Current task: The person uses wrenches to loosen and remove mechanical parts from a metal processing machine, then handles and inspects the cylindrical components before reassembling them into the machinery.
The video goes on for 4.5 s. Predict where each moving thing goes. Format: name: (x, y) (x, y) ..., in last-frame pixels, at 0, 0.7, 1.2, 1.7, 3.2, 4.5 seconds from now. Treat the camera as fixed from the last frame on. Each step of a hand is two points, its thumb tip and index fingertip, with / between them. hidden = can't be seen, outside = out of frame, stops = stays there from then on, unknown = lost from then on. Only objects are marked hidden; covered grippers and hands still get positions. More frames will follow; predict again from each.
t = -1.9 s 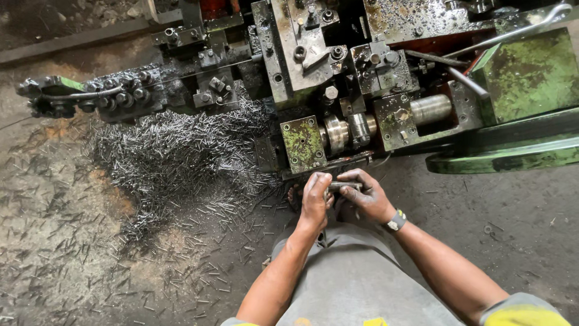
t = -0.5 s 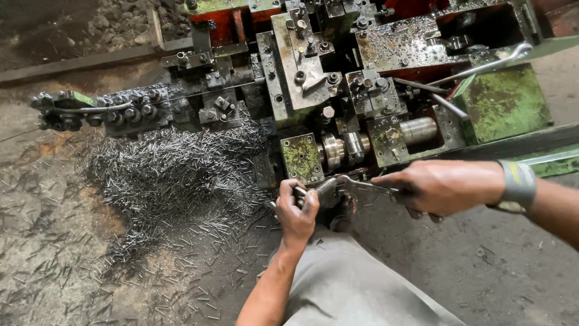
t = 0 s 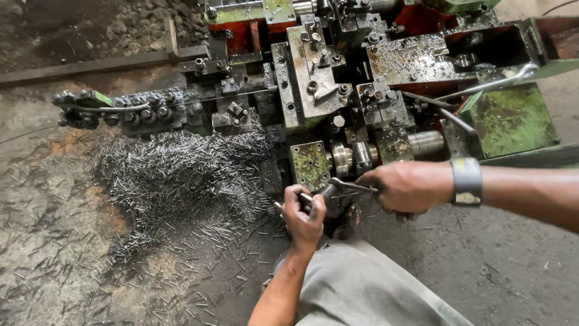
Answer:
thick threaded steel bolt: (323, 192) (339, 199) (328, 194) (326, 176) (334, 191) (335, 195)
large open-ended wrench: (306, 198) (347, 246) (339, 239) (316, 215) (324, 220) (321, 230)
smaller dark steel wrench: (360, 187) (353, 176) (347, 167) (382, 159) (366, 173) (357, 174)
left hand: (319, 195)/(309, 194) (316, 186)/(323, 192) (310, 188)/(319, 195) (307, 164)/(308, 171) (306, 181)/(327, 184) (323, 187)/(324, 193)
right hand: (388, 195)/(372, 189) (337, 198)/(330, 191) (333, 145)/(327, 133) (399, 134)/(378, 130) (355, 186)/(342, 184) (352, 189)/(342, 185)

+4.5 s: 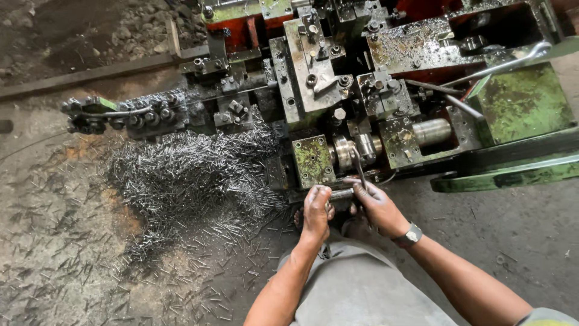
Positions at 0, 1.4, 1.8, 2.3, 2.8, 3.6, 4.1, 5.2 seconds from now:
thick threaded steel bolt: (338, 195) (353, 208) (320, 185) (349, 175) (341, 178) (333, 190) (327, 206) (328, 185)
large open-ended wrench: (326, 231) (330, 205) (331, 225) (356, 223) (333, 227) (325, 224) (320, 233) (318, 211)
smaller dark steel wrench: (360, 172) (374, 183) (346, 197) (355, 174) (399, 150) (356, 167) (346, 185) (348, 167)
left hand: (326, 187)/(327, 193) (346, 205)/(340, 209) (306, 180)/(304, 186) (335, 188)/(332, 185) (322, 180)/(323, 176) (305, 182)/(327, 184) (301, 188)/(321, 195) (309, 197)/(322, 198)
right hand: (356, 188)/(346, 183) (379, 178)/(375, 184) (359, 232)/(343, 197) (342, 181)/(329, 163) (382, 158)/(371, 143) (345, 189)/(337, 186) (340, 206)/(332, 200) (340, 182)/(330, 183)

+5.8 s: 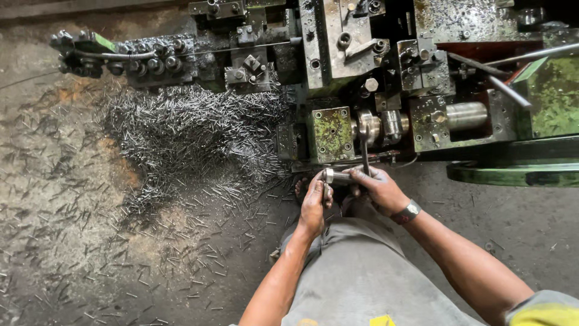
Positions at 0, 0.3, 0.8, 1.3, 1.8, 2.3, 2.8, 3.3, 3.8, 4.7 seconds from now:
thick threaded steel bolt: (340, 177) (340, 180) (341, 184) (343, 186) (345, 185) (343, 189) (336, 188) (333, 183) (339, 170) (340, 155)
large open-ended wrench: (325, 199) (325, 199) (324, 206) (328, 209) (327, 205) (327, 210) (330, 210) (334, 209) (338, 208) (347, 189)
smaller dark steel wrench: (365, 158) (360, 160) (359, 165) (355, 166) (365, 165) (361, 169) (369, 181) (378, 194) (379, 174) (364, 187)
left hand: (319, 181)/(329, 171) (318, 182)/(328, 172) (318, 183)/(328, 172) (330, 176)/(333, 181) (318, 174)/(337, 172) (328, 176)/(334, 179) (320, 176)/(320, 182) (314, 176)/(314, 178) (322, 164)/(323, 167) (319, 145)/(325, 149)
right hand: (356, 172)/(345, 175) (352, 175)/(349, 184) (351, 175)/(354, 189) (345, 179)/(349, 194) (357, 176)/(359, 189) (353, 180)/(353, 195) (369, 191)/(361, 190) (407, 210)/(399, 209) (417, 192)/(425, 184) (360, 190)/(361, 163)

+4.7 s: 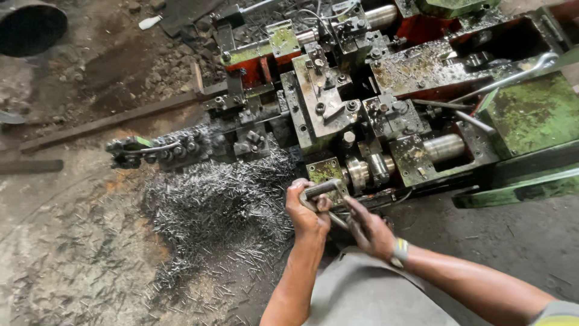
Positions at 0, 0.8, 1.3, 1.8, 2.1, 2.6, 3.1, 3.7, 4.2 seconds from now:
thick threaded steel bolt: (320, 188) (352, 206) (325, 159) (309, 155) (354, 182) (323, 176) (342, 196) (341, 205) (340, 205)
large open-ended wrench: (332, 216) (352, 232) (335, 188) (330, 185) (372, 222) (335, 213) (336, 233) (332, 238) (331, 239)
smaller dark steel wrench: (354, 215) (364, 162) (366, 184) (358, 193) (376, 174) (425, 84) (359, 174) (361, 177) (355, 182)
left hand: (301, 184)/(307, 186) (331, 192)/(335, 187) (299, 155)/(302, 156) (291, 154)/(292, 156) (333, 172)/(340, 173) (293, 169)/(302, 169) (322, 178)/(338, 193) (309, 192)/(329, 197) (317, 192)/(331, 199)
right hand: (351, 218)/(346, 193) (350, 118)/(321, 103) (373, 244)/(381, 238) (371, 217)/(364, 194) (358, 172)/(356, 154) (379, 113)/(363, 117) (354, 200)/(341, 192) (352, 196)/(340, 199) (348, 199)/(339, 202)

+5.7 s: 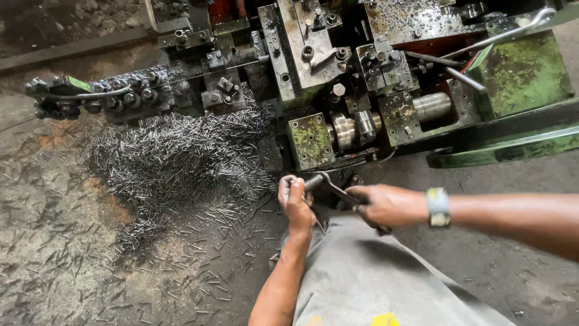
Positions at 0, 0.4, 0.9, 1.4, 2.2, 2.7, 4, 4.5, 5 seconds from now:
thick threaded steel bolt: (311, 183) (302, 168) (330, 172) (295, 156) (254, 170) (299, 170) (411, 168) (421, 178) (383, 184)
large open-ended wrench: (318, 221) (314, 200) (332, 207) (306, 186) (284, 201) (313, 198) (519, 83) stops
smaller dark steel wrench: (348, 197) (335, 198) (364, 155) (336, 224) (436, 139) (420, 127) stops
left hand: (297, 181)/(297, 184) (281, 168)/(285, 171) (330, 176)/(331, 173) (279, 155)/(282, 160) (232, 170)/(242, 177) (278, 166)/(289, 172) (415, 166)/(415, 157) (416, 174)/(428, 164) (377, 181)/(378, 179)
right hand: (359, 208)/(351, 197) (330, 200)/(324, 178) (319, 105)/(300, 100) (360, 233)/(357, 224) (399, 161)/(397, 141) (340, 218)/(338, 177) (416, 189)/(399, 155) (406, 199)/(417, 200) (381, 190)/(379, 181)

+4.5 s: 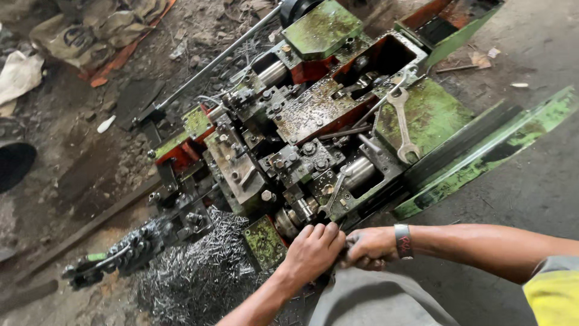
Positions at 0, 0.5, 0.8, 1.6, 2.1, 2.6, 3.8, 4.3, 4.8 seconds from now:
thick threaded steel bolt: (347, 245) (341, 251) (346, 250) (343, 243) (339, 245) (336, 247) (307, 210) (318, 203) (319, 204)
left hand: (334, 245)/(338, 233) (329, 253)/(329, 250) (334, 247)/(331, 243) (336, 245)/(332, 242) (331, 245)/(329, 244) (324, 236)/(322, 235) (316, 227)/(314, 220) (316, 219)/(313, 213) (314, 209)/(310, 203)
right hand: (346, 267)/(360, 263) (345, 256)/(342, 247) (344, 262)/(344, 259) (347, 248)/(345, 248) (342, 260)/(344, 262) (341, 261)/(348, 261) (320, 205)/(317, 201) (326, 210)/(325, 205) (329, 203)/(327, 199)

